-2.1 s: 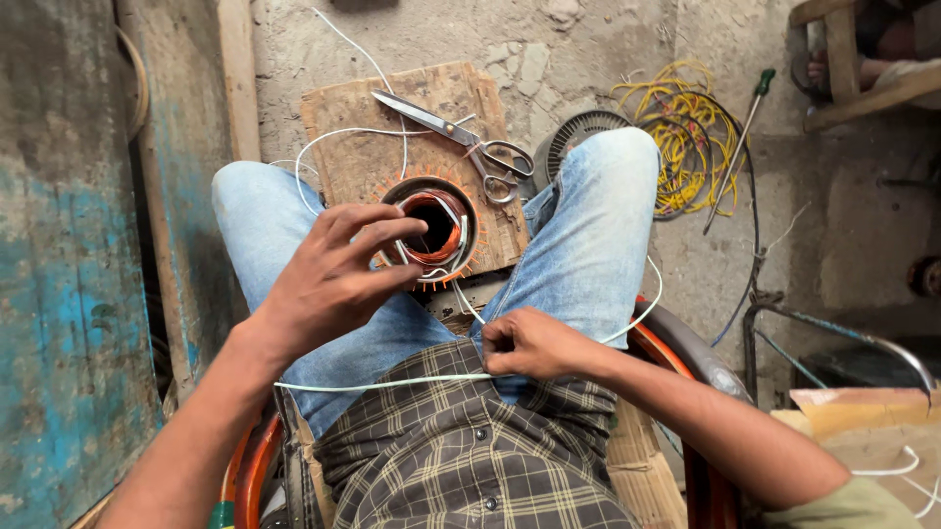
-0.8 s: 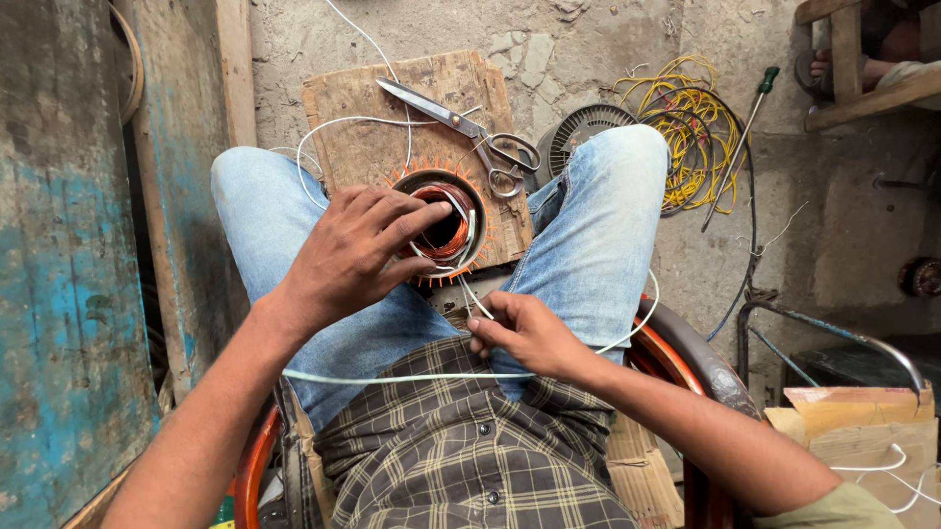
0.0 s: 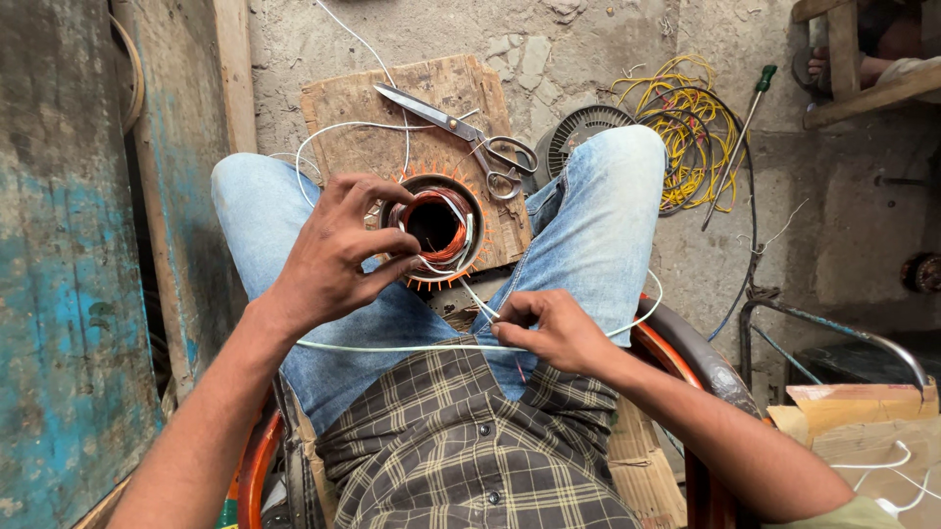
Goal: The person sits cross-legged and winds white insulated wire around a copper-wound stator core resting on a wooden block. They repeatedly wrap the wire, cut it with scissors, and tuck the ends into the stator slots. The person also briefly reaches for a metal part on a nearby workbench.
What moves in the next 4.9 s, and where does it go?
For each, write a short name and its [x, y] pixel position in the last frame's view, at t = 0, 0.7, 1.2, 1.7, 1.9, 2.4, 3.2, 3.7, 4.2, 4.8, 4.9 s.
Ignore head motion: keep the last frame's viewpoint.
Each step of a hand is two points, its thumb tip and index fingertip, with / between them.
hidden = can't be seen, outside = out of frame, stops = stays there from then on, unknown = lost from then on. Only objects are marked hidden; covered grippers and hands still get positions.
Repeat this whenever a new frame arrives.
white-sleeved lead wires: [479, 301] [472, 304] [474, 318] [476, 318] [475, 316] [474, 319] [464, 303] [470, 308] stops
left hand: [414, 265]/[409, 248] [421, 272]/[416, 256] [460, 335]/[479, 303] [461, 336]/[475, 308] [461, 331]/[474, 307] [458, 332]/[473, 307] [452, 318]/[454, 298] [460, 322]/[475, 295] [458, 326]/[473, 299] [448, 320]/[469, 293] [447, 321]/[466, 294]
right hand: [496, 332]/[503, 335] [492, 348]/[484, 346] [488, 352]/[480, 340] [485, 355]/[483, 339] [485, 350]/[486, 339] [487, 348]/[484, 337] [493, 337]/[487, 322] [494, 344]/[487, 331] [487, 351]/[483, 338] [485, 360]/[481, 353] [484, 364]/[478, 355]

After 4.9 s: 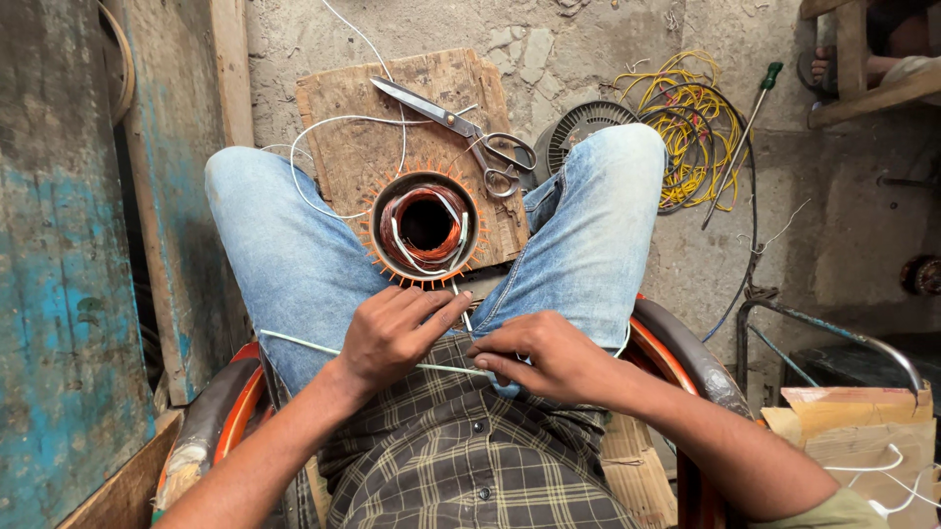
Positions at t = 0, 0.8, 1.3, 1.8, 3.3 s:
left hand: [445, 322]/[465, 294] [445, 318]/[462, 296] [460, 310]/[458, 309] [456, 351]/[444, 331] [429, 280]/[423, 267]
right hand: [482, 366]/[476, 356] [490, 371]/[482, 369] [490, 373]/[484, 360] [517, 387]/[525, 368] [470, 235]/[472, 221]

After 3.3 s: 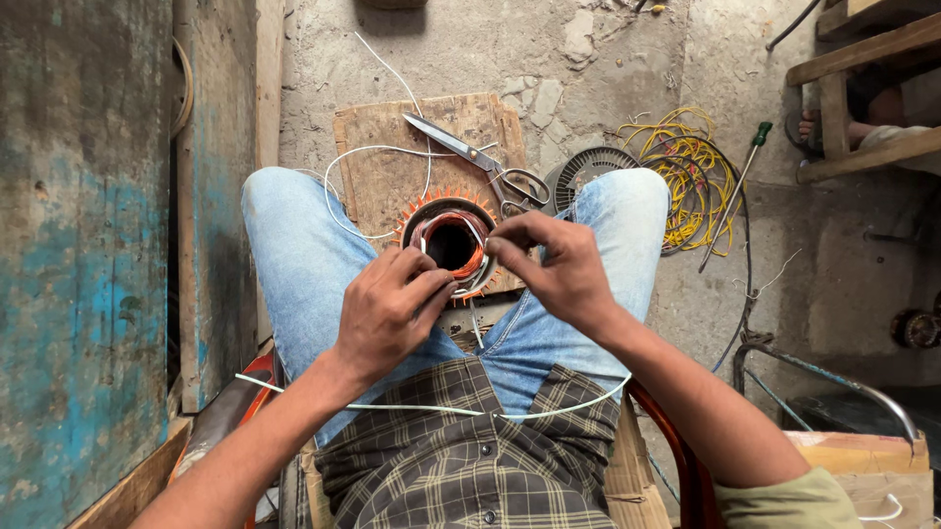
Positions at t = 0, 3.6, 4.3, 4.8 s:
left hand: [446, 297]/[442, 285] outside outside unknown
right hand: [488, 257]/[490, 244] [551, 189]/[554, 180] [546, 194]/[551, 185] [542, 196]/[545, 189]

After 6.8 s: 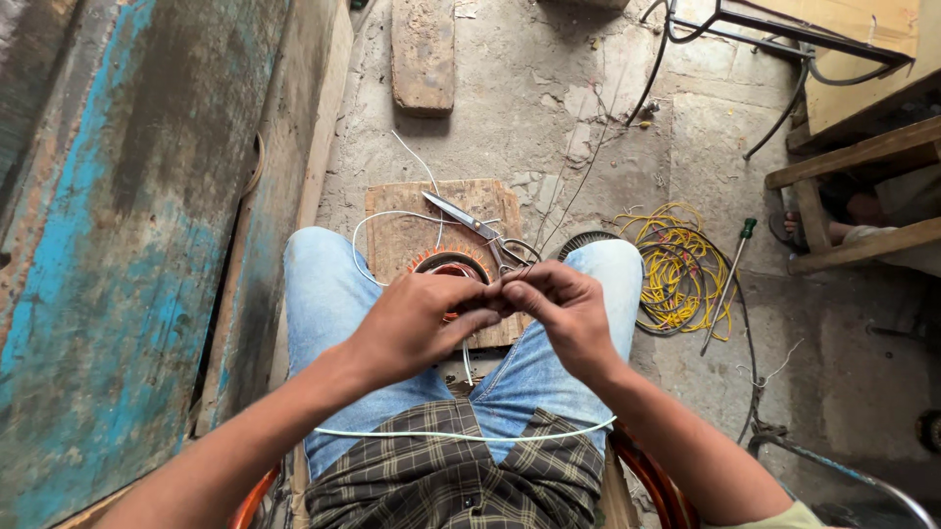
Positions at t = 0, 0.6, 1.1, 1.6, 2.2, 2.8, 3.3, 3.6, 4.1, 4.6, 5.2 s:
thin copper wire: [544, 247] [545, 238] [491, 271] [501, 288] [446, 303] [412, 344] [373, 313] [418, 328] [376, 330] [441, 375] [371, 330]
left hand: [488, 320]/[485, 304] [190, 138]/[217, 124] [317, 195]/[321, 157] [487, 289]/[495, 279] [381, 326]/[381, 308] [267, 314]/[328, 322] [285, 316]/[341, 313] [331, 325]/[372, 365] [283, 308]/[306, 342] [429, 388]/[437, 365] [375, 356]/[382, 353]
right hand: [519, 290]/[510, 282] [574, 223]/[564, 222] [537, 266]/[529, 265] [523, 287]/[511, 277] [542, 275]/[536, 276] [501, 358]/[489, 354] [529, 320]/[528, 311] [518, 333]/[511, 321] [525, 324]/[518, 315] [453, 395]/[447, 377] [535, 271]/[535, 268]

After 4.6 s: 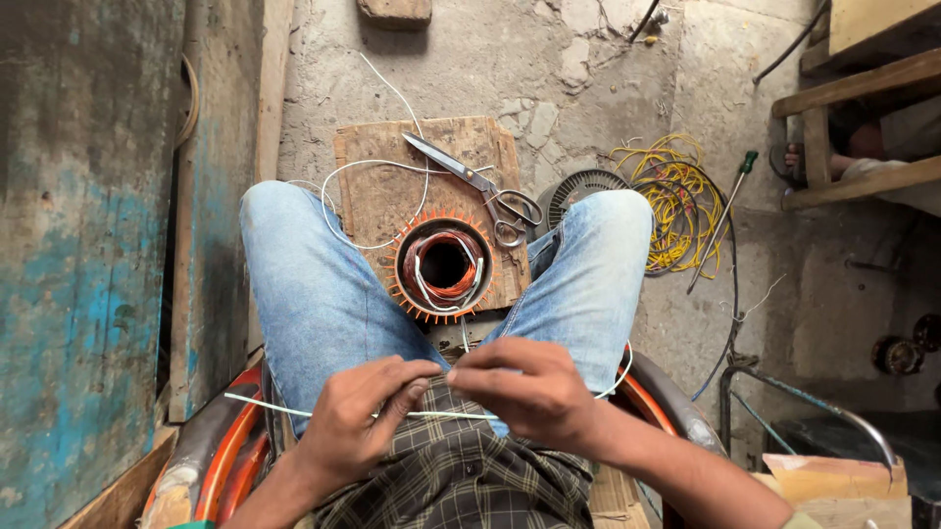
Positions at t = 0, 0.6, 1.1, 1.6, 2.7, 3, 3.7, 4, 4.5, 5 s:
large metal scissors: [481, 182] [481, 182] [508, 211] [588, 199] [638, 262] [505, 309] [482, 364] [478, 374] [556, 361] [510, 384]
thin copper wire: [444, 373] [360, 318] [360, 310] [344, 311] [424, 388] [434, 379] [447, 389] [451, 415] [471, 412] [478, 412]
left hand: [431, 387]/[439, 362] [367, 347]/[374, 342] [368, 316]/[372, 315] [340, 319]/[351, 317] [431, 389]/[427, 381] [425, 383]/[429, 377] [441, 386]/[452, 354] [443, 416]/[429, 412] [447, 428]/[415, 421] [461, 422]/[435, 425]
right hand: [458, 396]/[451, 379] [545, 244]/[545, 240] [529, 223]/[533, 201] [617, 286]/[621, 261] [652, 230]/[636, 206] [489, 387]/[493, 331] [468, 404]/[482, 385] [469, 425]/[487, 405] [534, 390]/[559, 358] [499, 449]/[523, 401]

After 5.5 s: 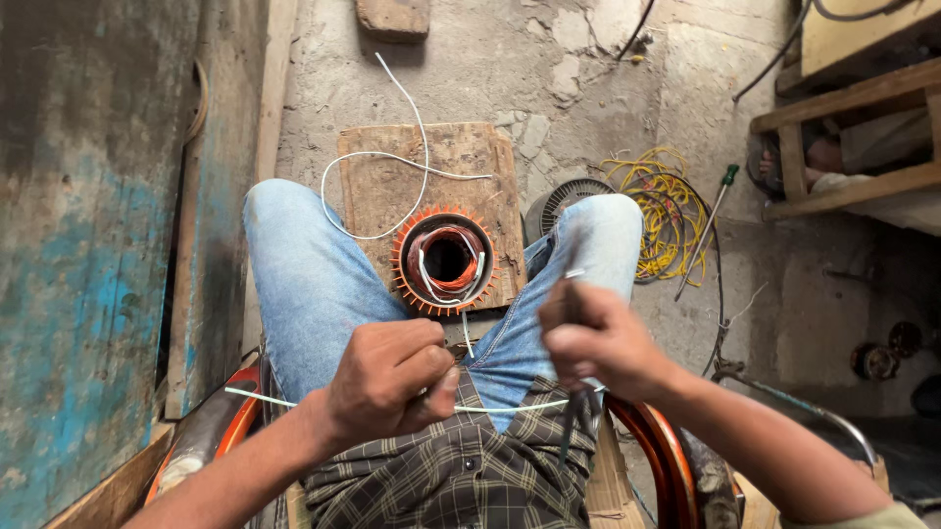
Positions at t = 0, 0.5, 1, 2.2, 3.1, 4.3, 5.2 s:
large metal scissors: [573, 331] [517, 354] [524, 377] [526, 371] [565, 365] [574, 297] [572, 346]
thin copper wire: [462, 375] [476, 378] [479, 400] [477, 409] [297, 300] [461, 362] [464, 372]
left hand: [449, 369]/[427, 375] [466, 388]/[446, 376] [458, 414]/[452, 397] [453, 420]/[428, 407] [456, 388]/[421, 380] [448, 366]/[414, 385] [444, 372]/[409, 384]
right hand: [555, 341]/[559, 332] [506, 380]/[522, 390] [517, 433]/[534, 386] [512, 433]/[532, 386] [541, 360]/[545, 366] [510, 359]/[526, 334] [533, 410]/[569, 373]

